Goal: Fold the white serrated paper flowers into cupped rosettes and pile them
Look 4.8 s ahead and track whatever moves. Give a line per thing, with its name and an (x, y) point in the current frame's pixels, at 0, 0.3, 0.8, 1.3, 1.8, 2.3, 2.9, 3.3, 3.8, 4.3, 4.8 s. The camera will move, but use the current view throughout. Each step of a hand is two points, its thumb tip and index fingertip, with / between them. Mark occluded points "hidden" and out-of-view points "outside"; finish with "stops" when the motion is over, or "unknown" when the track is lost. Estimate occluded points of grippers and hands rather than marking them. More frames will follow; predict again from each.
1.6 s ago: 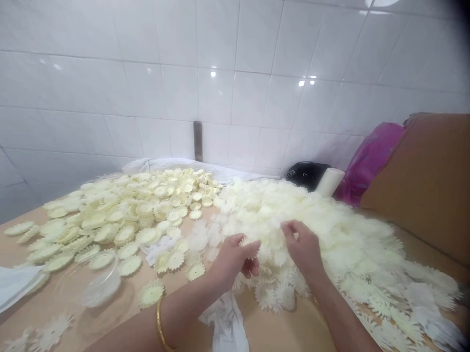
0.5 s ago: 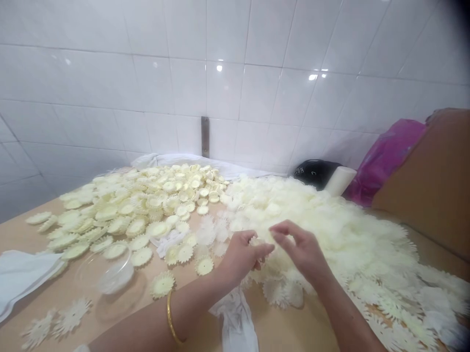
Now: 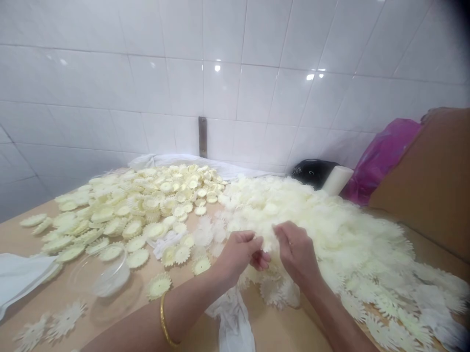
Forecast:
stack of white serrated paper flowers: (263, 246) (260, 244) (257, 244) (264, 242) (252, 246) (251, 247) (257, 245) (259, 241) (265, 242) (254, 245) (255, 242)
left hand: (269, 237)/(264, 250) (267, 234)/(260, 247) (264, 238)/(251, 247) (263, 232)/(261, 246) (260, 239)/(252, 245) (259, 241)/(249, 251) (267, 238)/(258, 248) (262, 230)/(252, 242) (269, 239)/(258, 245) (262, 242)/(253, 249) (260, 233)/(252, 249)
right hand: (279, 229)/(277, 241) (295, 222)/(293, 232) (275, 232)/(273, 234) (273, 232)/(277, 243) (284, 227)/(287, 223) (278, 227)/(282, 225) (263, 243)/(262, 243) (275, 228)/(275, 235) (271, 231)/(274, 240) (291, 218)/(296, 227) (263, 239)/(257, 236)

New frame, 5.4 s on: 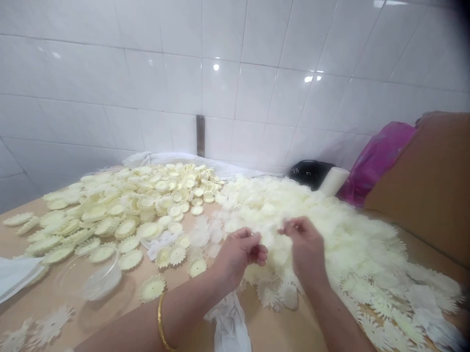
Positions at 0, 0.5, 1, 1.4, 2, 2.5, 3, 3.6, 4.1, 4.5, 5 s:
stack of white serrated paper flowers: (260, 242) (252, 247) (250, 245) (250, 242) (254, 243) (255, 241) (259, 241) (249, 241) (256, 246) (253, 244) (256, 241)
left hand: (261, 235)/(254, 243) (259, 238)/(251, 244) (259, 239)/(249, 245) (255, 233)/(245, 249) (260, 241)/(254, 242) (259, 240)/(246, 250) (257, 233)/(254, 248) (254, 232)/(247, 244) (260, 240)/(255, 250) (263, 243)/(244, 250) (257, 234)/(249, 247)
right hand: (287, 221)/(290, 229) (286, 221)/(287, 229) (285, 222)/(283, 233) (310, 216)/(304, 217) (259, 237)/(262, 252) (260, 236)/(261, 249) (260, 241)/(264, 247) (289, 218)/(297, 238) (286, 226)/(279, 235) (258, 249)/(259, 250) (276, 225)/(279, 237)

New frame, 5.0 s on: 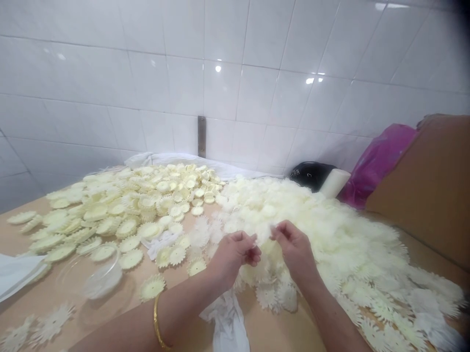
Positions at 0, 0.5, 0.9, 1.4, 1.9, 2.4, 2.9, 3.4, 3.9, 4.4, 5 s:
left hand: (257, 234)/(249, 247) (258, 237)/(254, 249) (259, 238)/(256, 248) (258, 239)/(254, 245) (263, 247)/(258, 249) (262, 241)/(258, 245) (263, 242)/(257, 244) (255, 241)/(253, 246) (255, 240)/(253, 245) (255, 242)/(253, 247) (259, 241)/(257, 244)
right hand: (277, 226)/(279, 237) (264, 235)/(261, 237) (263, 237)/(270, 248) (262, 236)/(271, 250) (261, 236)/(274, 250) (262, 234)/(272, 250) (264, 237)/(267, 248) (262, 236)/(271, 248) (261, 239)/(269, 252) (262, 238)/(268, 250) (263, 236)/(265, 246)

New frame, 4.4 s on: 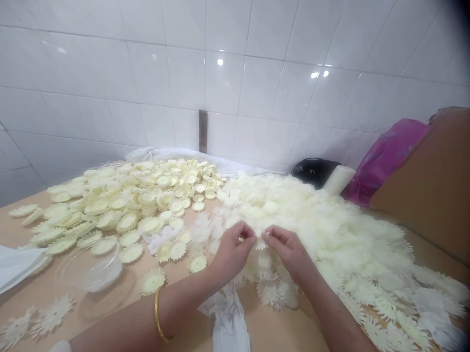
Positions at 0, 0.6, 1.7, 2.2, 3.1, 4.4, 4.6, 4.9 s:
stack of white serrated paper flowers: (260, 241) (260, 234) (254, 238) (257, 239) (245, 233) (261, 236) stops
left hand: (256, 239)/(255, 243) (261, 237)/(258, 240) (256, 232)/(250, 240) (260, 238)/(246, 243) (246, 219)/(239, 223) (261, 232)/(254, 242) (263, 237)/(254, 245) (263, 237)/(256, 247)
right hand: (264, 234)/(270, 246) (264, 233)/(267, 242) (262, 233)/(263, 243) (263, 232)/(262, 239) (268, 236)/(266, 243) (267, 230)/(269, 241) (263, 232)/(265, 241) (264, 233)/(269, 242)

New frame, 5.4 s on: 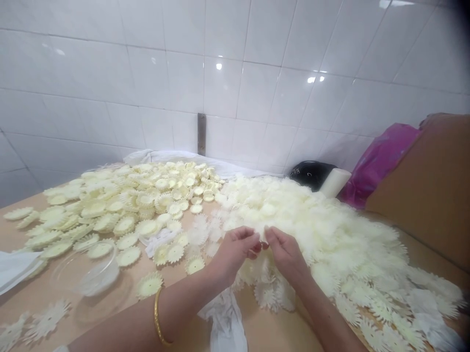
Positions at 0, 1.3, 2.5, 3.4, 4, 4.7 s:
right hand: (266, 229)/(270, 248) (261, 236)/(257, 245) (267, 232)/(269, 242) (261, 236)/(261, 242) (262, 235)/(270, 247) (257, 241)/(274, 253)

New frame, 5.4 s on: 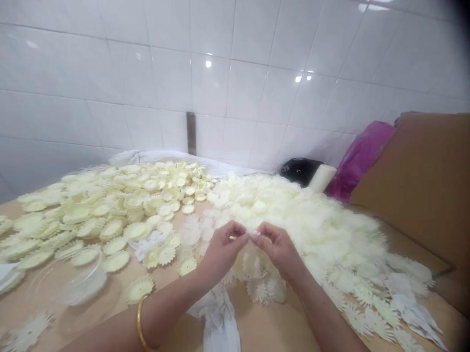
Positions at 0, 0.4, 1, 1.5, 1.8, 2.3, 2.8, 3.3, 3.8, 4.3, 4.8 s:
stack of white serrated paper flowers: (250, 238) (253, 234) (272, 236) (261, 264) hidden hidden hidden hidden hidden hidden hidden
cream stack of serrated paper flowers: (188, 267) (188, 267) (188, 267) (188, 267) (188, 267) (188, 267) (188, 267) (188, 267) (188, 267) (188, 267) (250, 235)
heap of loose white paper flowers: (297, 223) (297, 223) (297, 223) (297, 223) (297, 223) (297, 215) (300, 210) (282, 218) stops
left hand: (249, 233)/(246, 240) (250, 230)/(247, 238) (278, 239)/(273, 241) (258, 253)/(249, 263) (226, 239)/(219, 248) (258, 265)/(253, 235) (261, 233)/(255, 210) (252, 269)/(250, 235) (144, 294)/(158, 287) (175, 252)/(183, 246) (255, 238)/(255, 224)
right hand: (252, 234)/(259, 243) (258, 229)/(268, 241) (279, 232)/(283, 242) (269, 255)/(278, 270) (297, 263)/(305, 282) (283, 268)/(275, 237) (280, 236)/(279, 217) (277, 262)/(277, 248) (211, 284)/(205, 294) (206, 249)/(198, 248) (266, 221)/(261, 222)

